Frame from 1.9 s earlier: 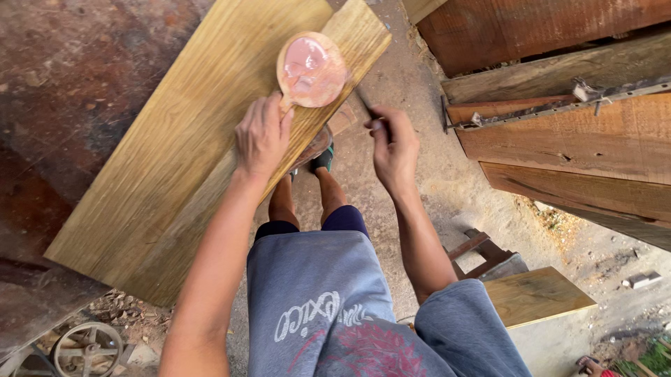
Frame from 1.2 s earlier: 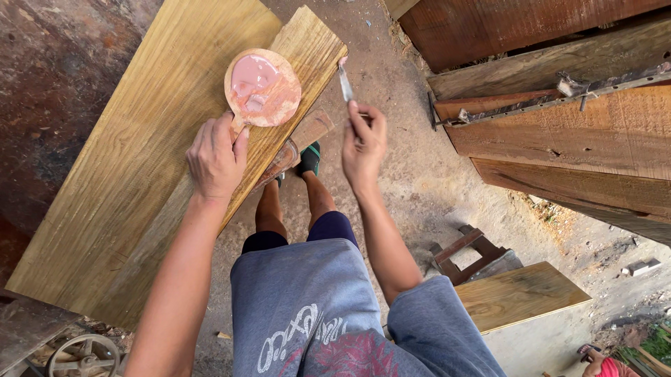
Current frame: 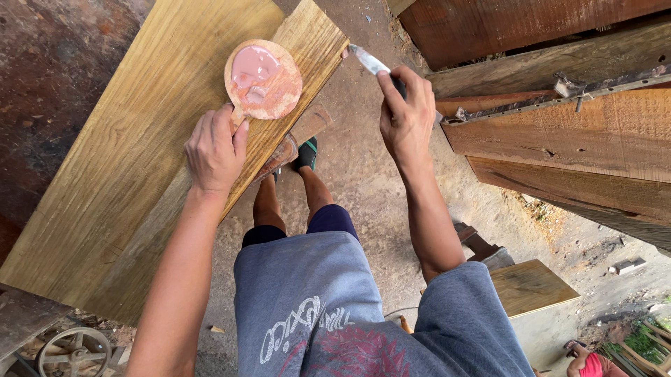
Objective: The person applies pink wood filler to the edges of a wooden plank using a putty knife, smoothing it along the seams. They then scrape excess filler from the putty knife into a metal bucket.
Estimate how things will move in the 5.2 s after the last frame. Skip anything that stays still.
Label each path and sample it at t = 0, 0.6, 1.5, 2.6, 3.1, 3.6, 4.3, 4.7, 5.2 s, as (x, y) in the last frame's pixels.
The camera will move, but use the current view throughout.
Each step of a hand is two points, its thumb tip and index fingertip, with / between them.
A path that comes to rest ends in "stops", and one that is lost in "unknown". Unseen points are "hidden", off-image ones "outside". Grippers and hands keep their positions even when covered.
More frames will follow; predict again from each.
round wooden paddle with pink filler: (263, 81) (264, 72) (248, 53) (261, 44) (268, 42) (274, 44) (276, 43) (275, 41) (271, 41)
putty knife with dark handle: (385, 74) (352, 91) (339, 90) (325, 96) (350, 89) (341, 94) (369, 77) (372, 55) (334, 99)
left hand: (244, 122)/(230, 106) (244, 118)/(228, 99) (227, 99)/(211, 80) (238, 86)/(223, 69) (245, 86)/(230, 65) (248, 87)/(235, 68) (249, 86)/(237, 66) (250, 86)/(238, 67) (245, 87)/(232, 66)
right hand: (389, 92)/(381, 69) (356, 114)/(354, 96) (346, 116)/(337, 92) (332, 111)/(330, 93) (349, 107)/(348, 92) (344, 117)/(339, 99) (370, 95)/(365, 75) (380, 83)/(378, 60) (336, 122)/(331, 100)

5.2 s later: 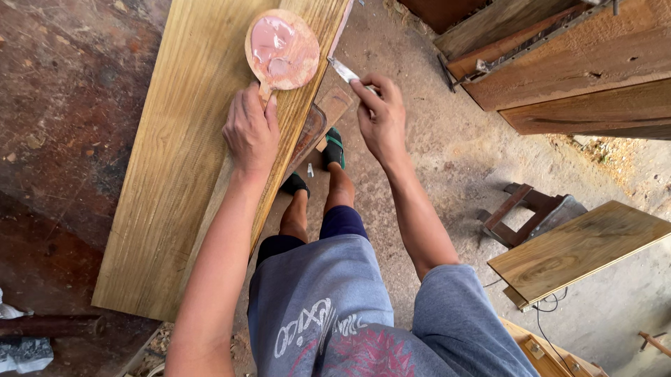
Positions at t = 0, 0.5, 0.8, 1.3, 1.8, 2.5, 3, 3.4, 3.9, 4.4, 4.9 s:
putty knife with dark handle: (354, 81) (345, 97) (316, 73) (303, 94) (329, 90) (349, 94) (352, 72) (334, 102) (343, 70) (337, 116) (334, 115)
right hand: (363, 102)/(353, 82) (361, 119)/(348, 98) (337, 96)/(322, 75) (321, 108)/(303, 89) (333, 110)/(333, 91) (361, 109)/(349, 90) (364, 97)/(356, 76) (341, 122)/(333, 104) (357, 90)/(347, 66) (340, 130)/(347, 104) (338, 125)/(338, 111)

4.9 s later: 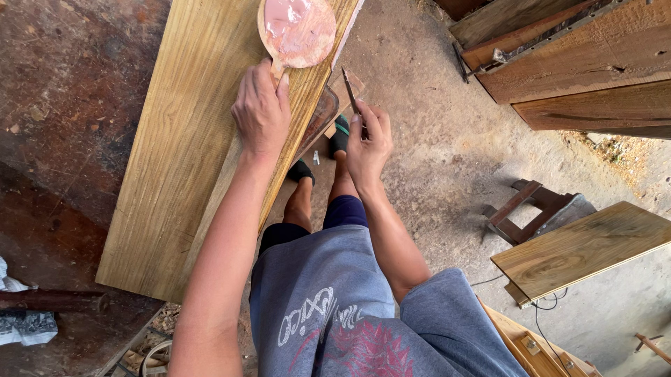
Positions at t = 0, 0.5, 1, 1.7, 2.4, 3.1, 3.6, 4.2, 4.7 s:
round wooden paddle with pink filler: (297, 28) (294, 28) (289, 28) (285, 10) (283, 8) (286, 16) (285, 14) (284, 13) (284, 7)
putty knife with dark handle: (353, 102) (361, 77) (343, 97) (309, 47) (291, 33) (371, 73) (372, 63) (349, 78) (362, 73)
left hand: (284, 78)/(268, 63) (282, 78)/(266, 62) (277, 75)/(261, 63) (276, 64)/(257, 48) (275, 64)/(254, 49) (276, 76)/(260, 55) (276, 66)/(257, 50) (275, 62)/(257, 48) (275, 59)/(255, 44)
right hand: (356, 113)/(358, 98) (370, 99)/(369, 82) (348, 117)/(341, 104) (330, 63)/(320, 43) (308, 47)/(296, 25) (372, 87)/(375, 68) (377, 87)/(376, 68) (347, 101)/(348, 83) (371, 94)/(365, 79)

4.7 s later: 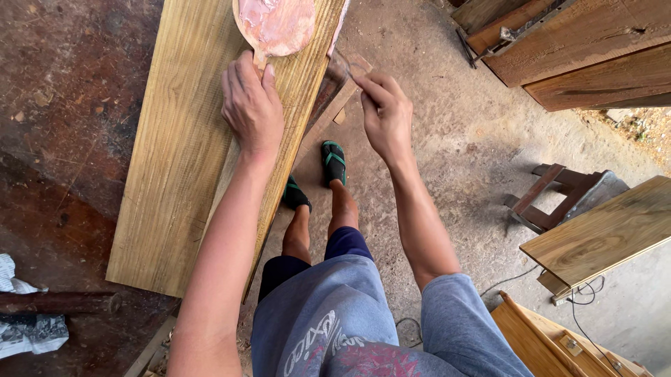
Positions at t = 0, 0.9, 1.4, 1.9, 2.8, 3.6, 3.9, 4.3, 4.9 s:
round wooden paddle with pink filler: (274, 17) (283, 18) (279, 21) (280, 24) (293, 20) stops
putty knife with dark handle: (352, 73) (366, 48) (351, 89) (350, 74) (312, 34) (329, 62) (346, 82) (351, 81) (358, 78)
left hand: (269, 66)/(249, 53) (277, 65)/(258, 53) (272, 67)/(255, 54) (273, 67)/(255, 55) (277, 70)/(260, 52) (278, 70)/(264, 53) (283, 68)/(267, 53) (281, 66)/(266, 50) (284, 64)/(269, 48)
right hand: (364, 92)/(356, 78) (379, 71)/(374, 54) (355, 108)/(350, 90) (360, 97)/(353, 79) (327, 54)/(318, 39) (343, 77)/(333, 60) (351, 105)/(350, 89) (354, 99)/(353, 82) (364, 95)/(359, 78)

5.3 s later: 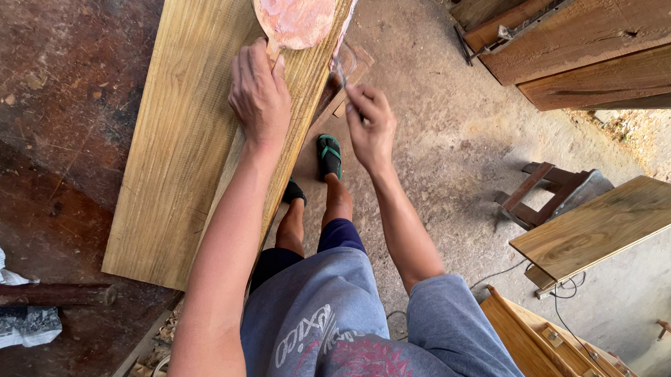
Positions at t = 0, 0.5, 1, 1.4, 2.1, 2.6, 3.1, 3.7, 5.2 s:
round wooden paddle with pink filler: (295, 13) (292, 19) (294, 21) (292, 27) (288, 34) (278, 13) (275, 7) outside (278, 17)
putty knife with dark handle: (345, 86) (358, 66) (347, 103) (347, 82) (335, 122) (359, 74) (330, 79) (331, 69) (323, 86)
left hand: (281, 58)/(265, 42) (278, 60)/(263, 47) (278, 58)/(262, 42) (275, 57)/(259, 41) (270, 55)/(253, 40) (265, 49)/(253, 40) (259, 43)/(248, 30) (252, 43)/(234, 27) (255, 41)/(232, 15)
right hand: (351, 106)/(347, 91) (373, 84)/(363, 72) (354, 124)/(349, 107) (362, 106)/(354, 87) (335, 126)/(336, 112) (364, 86)/(364, 68) (341, 97)/(338, 81) (340, 87)/(331, 72) (338, 108)/(327, 91)

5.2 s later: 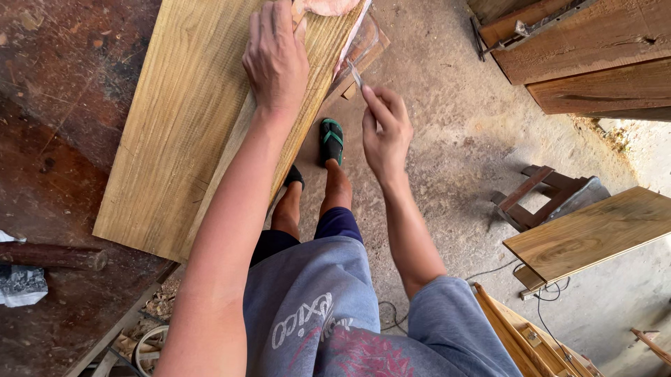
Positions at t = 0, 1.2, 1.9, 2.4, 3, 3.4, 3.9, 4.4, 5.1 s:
round wooden paddle with pink filler: (329, 4) hidden hidden hidden (158, 219) (153, 228) (193, 194) (207, 202) (231, 149)
putty knife with dark handle: (361, 84) (336, 124) (330, 130) (310, 145) (270, 137) (263, 159) (258, 212) (234, 224) (334, 112)
left hand: (299, 25)/outside (296, 14)/(284, 9) (289, 14)/(290, 24) (231, 58)/(227, 60) (185, 252)/(176, 245) (182, 261)/(172, 255) (209, 232)/(188, 234) (209, 237)/(189, 235) (228, 186)/(213, 179)
right hand: (370, 109)/(365, 90) (347, 143)/(337, 127) (329, 146)/(329, 129) (311, 144)/(299, 137) (278, 143)/(269, 141) (278, 159)/(261, 156) (287, 217)/(265, 217) (268, 231)/(242, 232) (339, 125)/(338, 108)

